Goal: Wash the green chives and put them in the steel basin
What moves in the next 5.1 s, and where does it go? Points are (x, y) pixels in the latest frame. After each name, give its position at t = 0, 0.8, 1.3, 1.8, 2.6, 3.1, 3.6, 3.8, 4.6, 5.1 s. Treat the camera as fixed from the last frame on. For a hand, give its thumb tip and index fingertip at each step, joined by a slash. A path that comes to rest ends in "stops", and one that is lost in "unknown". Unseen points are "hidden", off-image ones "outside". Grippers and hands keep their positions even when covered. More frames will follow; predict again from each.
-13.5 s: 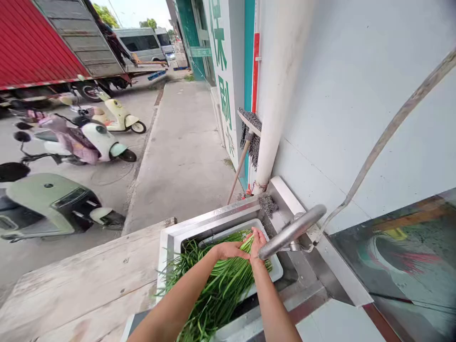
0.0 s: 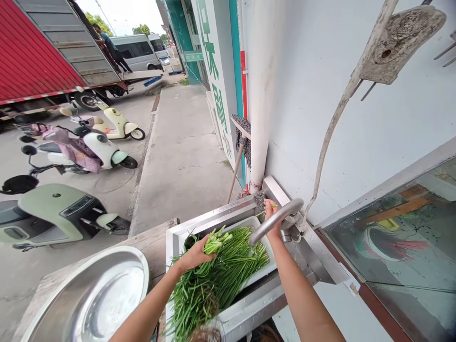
bunch of green chives: (199, 261) (223, 258) (222, 265) (220, 266) (221, 268) (222, 269) (224, 268) (225, 267) (227, 277) (228, 276)
left hand: (215, 255)/(218, 245) (241, 254)/(240, 227) (234, 267)/(238, 251) (231, 267)/(231, 251) (228, 272)/(228, 257) (228, 271)/(228, 255) (229, 273)/(231, 258) (233, 274)/(235, 258) unknown

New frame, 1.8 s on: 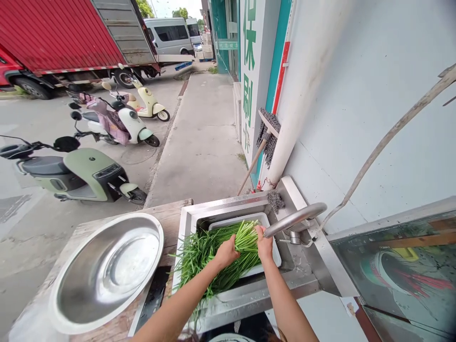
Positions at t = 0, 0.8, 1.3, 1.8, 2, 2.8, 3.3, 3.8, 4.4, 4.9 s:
bunch of green chives: (228, 251) (229, 253) (230, 253) (232, 254) (233, 252) (234, 261) (234, 261) (233, 258) (230, 253) (227, 251)
right hand: (257, 227)/(256, 230) (256, 233)/(253, 233) (256, 236)/(253, 237) (265, 233)/(259, 236) (257, 237)/(258, 232) (263, 239)/(260, 241) (271, 232)/(269, 238) (269, 231)/(264, 236) (252, 222)/(257, 210) (267, 228)/(256, 223)

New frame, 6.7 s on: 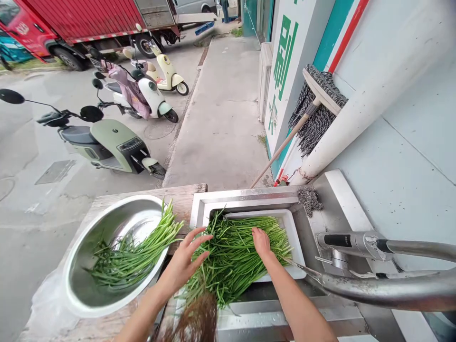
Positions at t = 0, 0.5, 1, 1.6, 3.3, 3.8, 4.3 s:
left hand: (206, 251)/(213, 238) (224, 254)/(230, 247) (248, 229)/(251, 230) (245, 244)/(247, 241) unknown
right hand: (255, 234)/(251, 232) (255, 230)/(252, 231) (260, 233)/(257, 234) (261, 231)/(257, 233) (257, 225)/(254, 227) (277, 210)/(273, 210) unknown

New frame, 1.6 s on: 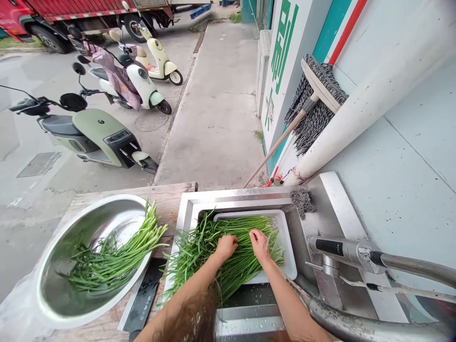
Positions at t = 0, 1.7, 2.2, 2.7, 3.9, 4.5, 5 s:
right hand: (252, 233)/(248, 235) (248, 226)/(244, 228) (268, 213)/(265, 212) unknown

